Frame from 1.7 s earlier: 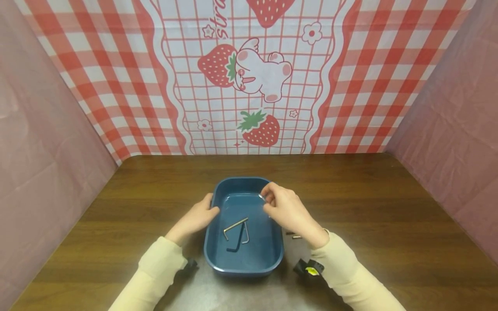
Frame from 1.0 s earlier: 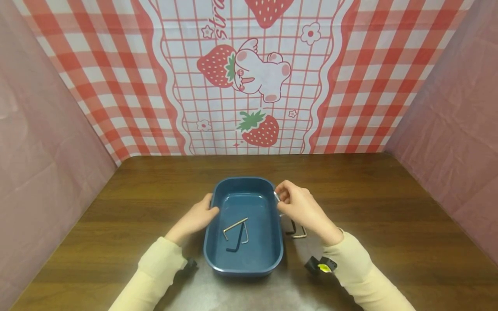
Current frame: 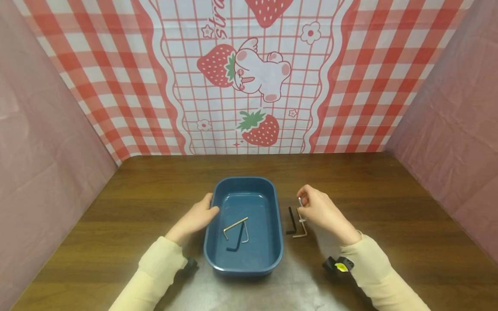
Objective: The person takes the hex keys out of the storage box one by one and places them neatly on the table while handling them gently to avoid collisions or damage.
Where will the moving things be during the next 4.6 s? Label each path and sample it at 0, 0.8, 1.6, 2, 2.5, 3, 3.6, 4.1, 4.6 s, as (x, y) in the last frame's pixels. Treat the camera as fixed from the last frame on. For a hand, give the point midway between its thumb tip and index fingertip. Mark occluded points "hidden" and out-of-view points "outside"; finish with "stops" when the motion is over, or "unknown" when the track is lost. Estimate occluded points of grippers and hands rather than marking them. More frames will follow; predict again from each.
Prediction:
thick silver hex key: (301, 206) (310, 219) (311, 230) stops
right hand: (304, 202) (312, 213) (313, 221) (314, 223) (314, 224) (316, 217) (302, 204) (283, 197) (266, 199)

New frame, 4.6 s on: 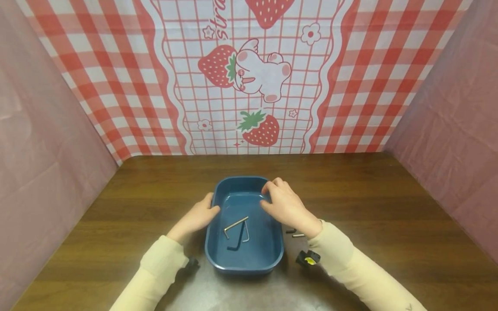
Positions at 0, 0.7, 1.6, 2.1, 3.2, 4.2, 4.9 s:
thin silver hex key: (247, 232) (247, 232) (248, 231) (247, 226) (245, 221) (252, 213) (261, 200)
right hand: (266, 198) (248, 215) (254, 228) (255, 223) (255, 224) (256, 215) (266, 207)

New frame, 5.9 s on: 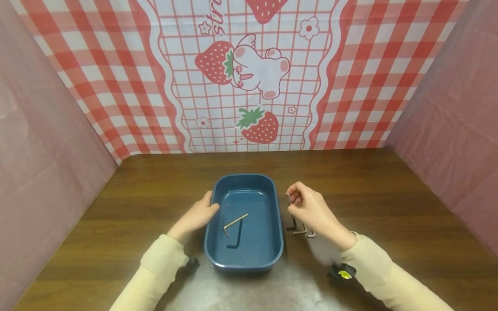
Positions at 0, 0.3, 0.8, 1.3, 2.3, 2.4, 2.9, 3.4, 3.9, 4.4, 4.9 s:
thin silver hex key: (289, 200) (301, 205) (316, 219) (322, 231) (319, 234) (319, 234) (314, 236) stops
right hand: (295, 200) (305, 204) (317, 213) (321, 221) (321, 225) (321, 225) (322, 220) (307, 211) (280, 209) (255, 214) (242, 224)

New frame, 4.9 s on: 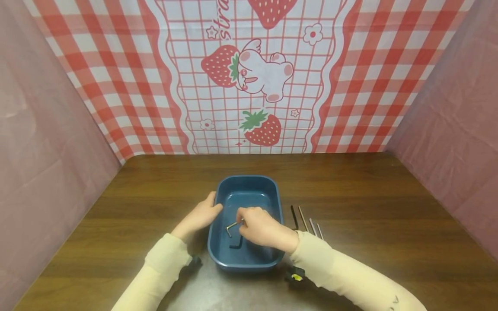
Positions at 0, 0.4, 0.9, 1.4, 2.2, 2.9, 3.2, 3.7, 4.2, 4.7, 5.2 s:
black hex key: (240, 240) (237, 245) (239, 244) (245, 246) (245, 228) (249, 223) (248, 220) (255, 210) (278, 203) (298, 201) (315, 207)
right hand: (245, 224) (240, 232) (247, 238) (252, 237) (255, 230) (258, 229) (257, 224) (261, 213) (282, 200) (303, 203) (319, 208)

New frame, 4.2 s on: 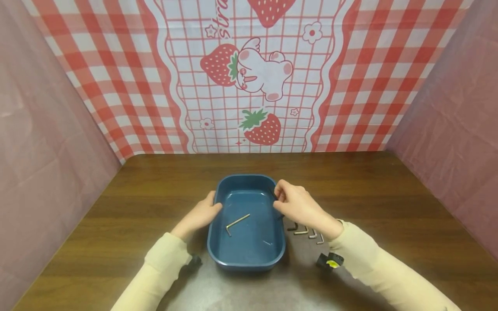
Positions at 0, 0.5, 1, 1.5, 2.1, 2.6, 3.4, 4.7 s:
black hex key: (278, 202) (298, 200) (316, 206) (327, 214) (329, 228) (328, 230) (328, 230) (321, 231)
right hand: (281, 199) (302, 202) (319, 207) (329, 217) (333, 230) (332, 231) (332, 231) (279, 210)

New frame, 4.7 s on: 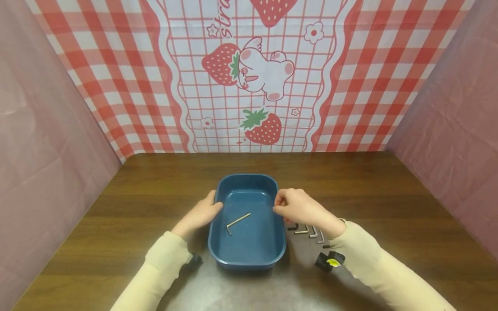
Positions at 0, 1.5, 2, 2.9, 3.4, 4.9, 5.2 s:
gold hex key: (238, 220) (238, 220) (232, 225) (238, 229) (238, 228) (245, 194) (254, 190)
right hand: (280, 209) (239, 206) (236, 212) (234, 215) (235, 218) (255, 201) (263, 197)

